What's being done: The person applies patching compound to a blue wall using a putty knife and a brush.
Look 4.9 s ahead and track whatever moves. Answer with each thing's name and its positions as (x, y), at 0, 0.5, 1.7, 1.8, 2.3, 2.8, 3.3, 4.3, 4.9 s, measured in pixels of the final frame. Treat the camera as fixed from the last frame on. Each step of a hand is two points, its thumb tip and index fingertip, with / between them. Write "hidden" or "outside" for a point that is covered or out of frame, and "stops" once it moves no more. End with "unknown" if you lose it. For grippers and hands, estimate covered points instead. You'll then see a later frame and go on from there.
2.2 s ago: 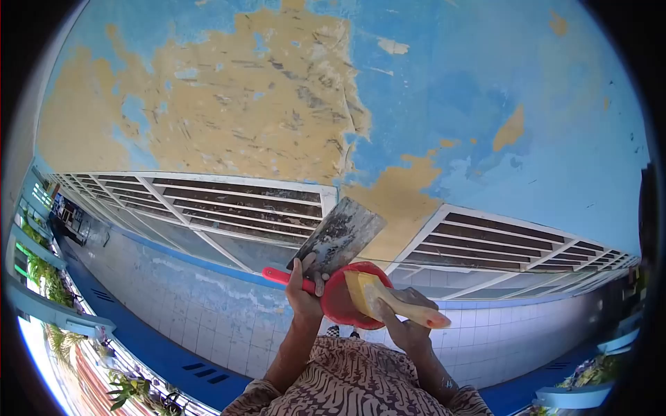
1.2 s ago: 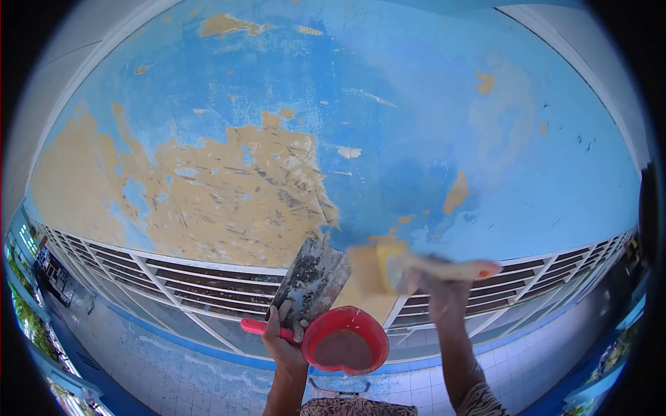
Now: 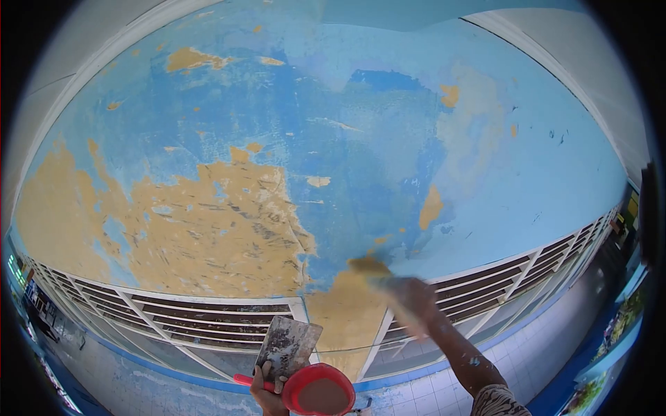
wooden-handled paintbrush: (383, 285) (371, 306) (384, 321) (402, 316) (330, 277) (370, 97) (479, 100) (290, 207) (360, 302)
wide metal putty scraper: (288, 347) (294, 341) (282, 342) (282, 339) (271, 353) (273, 364) (276, 360) (293, 346) (276, 359)
left hand: (252, 367)/(266, 364) (255, 361)/(269, 359) (249, 362)/(261, 359) (247, 360)/(259, 357) (237, 377)/(251, 375) (241, 389)/(255, 386) (251, 387)/(255, 375) (259, 376)/(271, 363) (241, 379)/(256, 376)
right hand: (398, 287)/(394, 279) (385, 309)/(384, 296) (391, 316)/(399, 309) (400, 313)/(404, 300) (347, 275)/(331, 265) (376, 107)/(377, 79) (463, 94)/(476, 80) (308, 208)/(296, 187) (373, 309)/(366, 301)

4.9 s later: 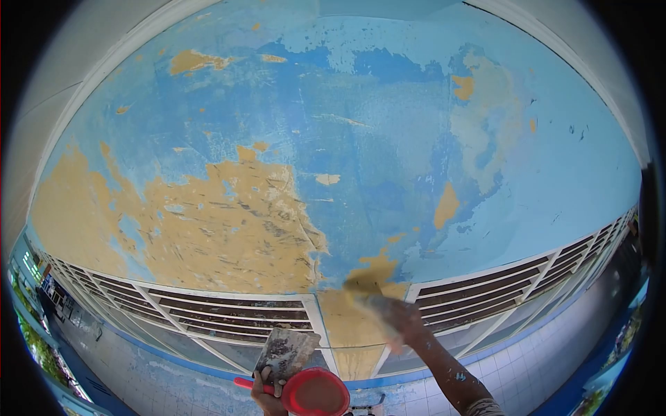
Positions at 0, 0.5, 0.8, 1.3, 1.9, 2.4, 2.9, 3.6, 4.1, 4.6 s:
red plastic water dipper: (315, 393) (322, 393) (329, 393) (351, 398) (339, 385) (249, 298) (183, 199) (173, 66) (175, 86) (197, 157)
wooden-handled paintbrush: (371, 302) (361, 328) (348, 374) (352, 382) (340, 368) (242, 289) (158, 154) (166, 43) (179, 3) (198, 106)
wide metal putty scraper: (286, 355) (295, 351) (307, 349) (340, 345) (455, 303) (432, 282) (412, 275) (407, 275) (404, 256) (396, 261)
left hand: (250, 373)/(265, 371) (258, 370)/(272, 367) (267, 367)/(284, 364) (290, 361)/(310, 357) (265, 346)/(283, 357) (148, 298)/(175, 316) (66, 213)/(85, 201) (67, 76)/(80, 63) (82, 89)/(81, 74) (122, 110)/(135, 99)
right hand: (384, 310)/(377, 302) (361, 330)/(357, 318) (350, 380)/(349, 370) (365, 361)/(362, 344) (444, 315)/(453, 302) (428, 285)/(435, 264) (391, 282)/(401, 263) (387, 280)/(386, 263) (378, 264)/(386, 243) (372, 267)/(379, 246)

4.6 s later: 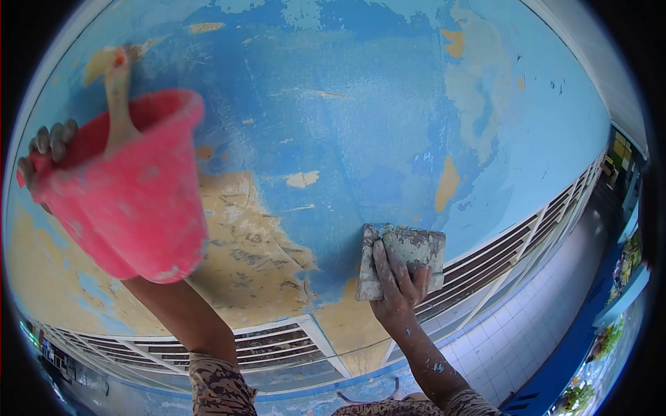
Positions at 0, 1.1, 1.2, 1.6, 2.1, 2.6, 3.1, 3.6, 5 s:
red plastic water dipper: (130, 187) (218, 239) (225, 239) (234, 251) (245, 258) (248, 261) (248, 264) (248, 264) (234, 369)
wooden-handled paintbrush: (121, 120) (194, 211) (196, 212) (197, 225) (213, 240) (217, 244) (215, 244) (214, 245) (207, 362)
wide metal putty scraper: (402, 261) (429, 247) (429, 241) (433, 206) (440, 237) (444, 253) (444, 253) (449, 236) (421, 227)
left hand: (36, 151)/(47, 132) (105, 283)/(115, 250) (112, 278)/(123, 245) (134, 285)/(147, 251) (136, 328)/(143, 294) (158, 348)/(163, 314) (187, 357)/(194, 324) (198, 369)/(203, 334) outside/(199, 415)
right hand: (373, 273)/(378, 248) (402, 261)/(406, 235) (401, 257)/(407, 228) (408, 228)/(412, 196) (418, 249)/(420, 228) (421, 265)/(420, 249) (422, 258)/(421, 242) (428, 244)/(424, 230) (402, 243)/(389, 223)

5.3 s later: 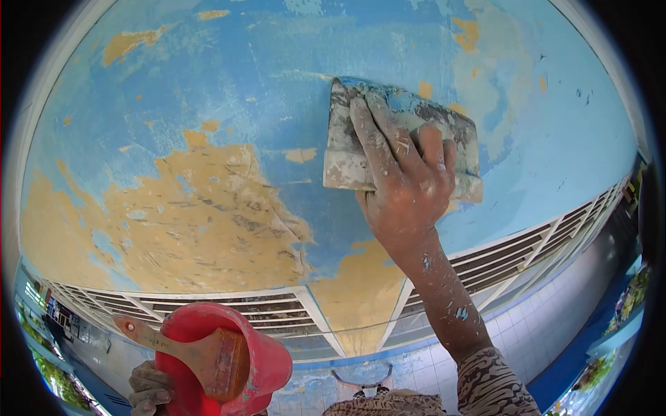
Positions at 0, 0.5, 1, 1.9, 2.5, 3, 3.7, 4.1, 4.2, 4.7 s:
red plastic water dipper: (222, 361) (229, 383) (226, 321) (231, 286) (232, 285) (228, 285) stops
wooden-handled paintbrush: (198, 356) (205, 380) (207, 323) (215, 301) stops
wide metal putty scraper: (403, 144) (432, 281) (390, 270) (381, 256) (380, 250) (385, 251) (373, 248) (366, 254) (370, 260) (363, 263)
left hand: (189, 401)/(181, 367) outside/(184, 396) (210, 409)/(189, 376) (264, 340)/(234, 327) (263, 331)/(238, 324) (264, 330)/(239, 324) (260, 333)/(239, 325) (263, 330)/(239, 324) (259, 332)/(237, 326) (263, 327)/(239, 322)
right hand: (381, 164)/(365, 124) (420, 286)/(424, 273) (394, 260)/(402, 259) (384, 250)/(394, 248) (386, 244)/(398, 242) (387, 241)/(399, 237) (375, 240)/(387, 241) (367, 249)/(377, 243) (371, 253)/(380, 251) (359, 259)/(365, 255)

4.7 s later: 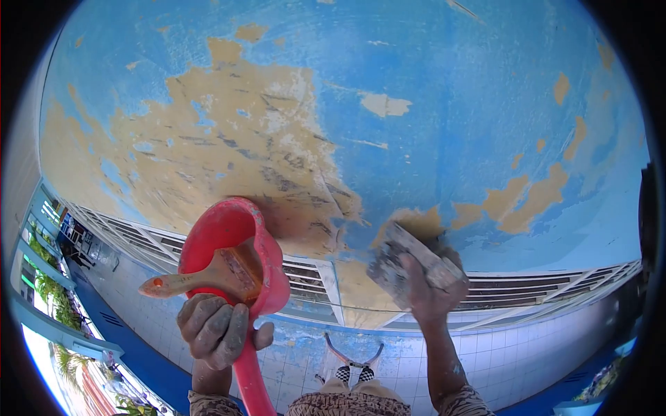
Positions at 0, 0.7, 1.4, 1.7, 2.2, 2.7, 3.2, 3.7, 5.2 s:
red plastic water dipper: (233, 260) (227, 258) (230, 264) (218, 268) (221, 270) (227, 266) (230, 262) (233, 265) (214, 267)
wooden-handled paintbrush: (212, 277) (209, 273) (210, 280) (202, 282) (201, 285) (208, 284) (210, 279) (213, 281) (195, 280)
wide metal putty scraper: (411, 264) (394, 271) (380, 261) (373, 264) (392, 278) (392, 280) (377, 275) (358, 267) (349, 271)
left hand: (271, 321)/(242, 309) (263, 327)/(236, 314) (252, 316)/(244, 310) (243, 316)/(236, 309) (246, 317)/(236, 310) (249, 317)/(241, 310) (252, 324)/(240, 312) (252, 322)/(240, 311) (240, 320)/(231, 314)
right hand: (408, 257)/(416, 255) (399, 265)/(411, 274) (389, 263)/(398, 258) (379, 265)/(387, 259) (391, 268)/(398, 267) (390, 273)/(400, 279) (379, 278)/(392, 286) (364, 269)/(374, 271) (349, 276)/(360, 272)

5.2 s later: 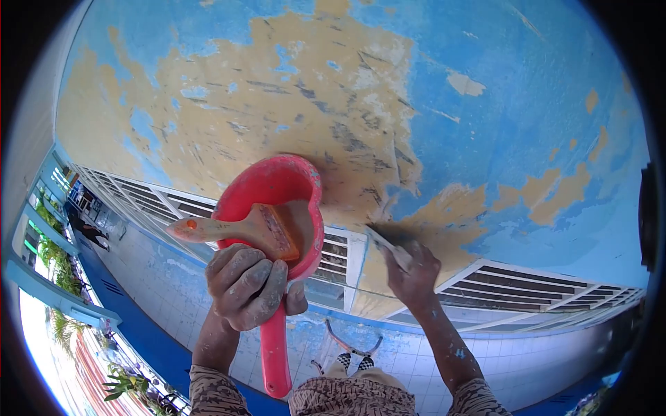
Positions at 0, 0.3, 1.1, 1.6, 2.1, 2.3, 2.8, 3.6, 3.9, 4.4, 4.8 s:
red plastic water dipper: (270, 218) (246, 239) (224, 283) (220, 289) (236, 294) (240, 294) (276, 295) (400, 337) (401, 327) (334, 318) (306, 339)
wooden-handled paintbrush: (245, 231) (226, 247) (204, 293) (202, 299) (216, 304) (218, 303) (252, 301) (383, 326) (383, 315) (315, 305) (289, 330)
wide metal putty scraper: (387, 245) (374, 244) (359, 239) (356, 240) (359, 240) (358, 240) (400, 309) (444, 332) (451, 326) (415, 313) (402, 247)
left hand: (291, 278)/(281, 272) (267, 288)/(259, 281) (247, 336)/(239, 330) (246, 343)/(237, 336) (260, 347)/(253, 340) (265, 347)/(255, 339) (299, 360)/(289, 351) (395, 387)/(389, 375) (379, 368)/(360, 317) (308, 342)/(313, 324) (285, 360)/(290, 338)
right hand: (387, 250)/(398, 247) (365, 245)/(374, 248) (360, 245)/(372, 242) (357, 242)/(366, 236) (363, 245)/(367, 238) (358, 246)/(364, 238) (408, 280)/(409, 268) (433, 329)/(435, 307) (438, 327)/(450, 300) (416, 302)/(422, 307) (399, 249)/(407, 250)

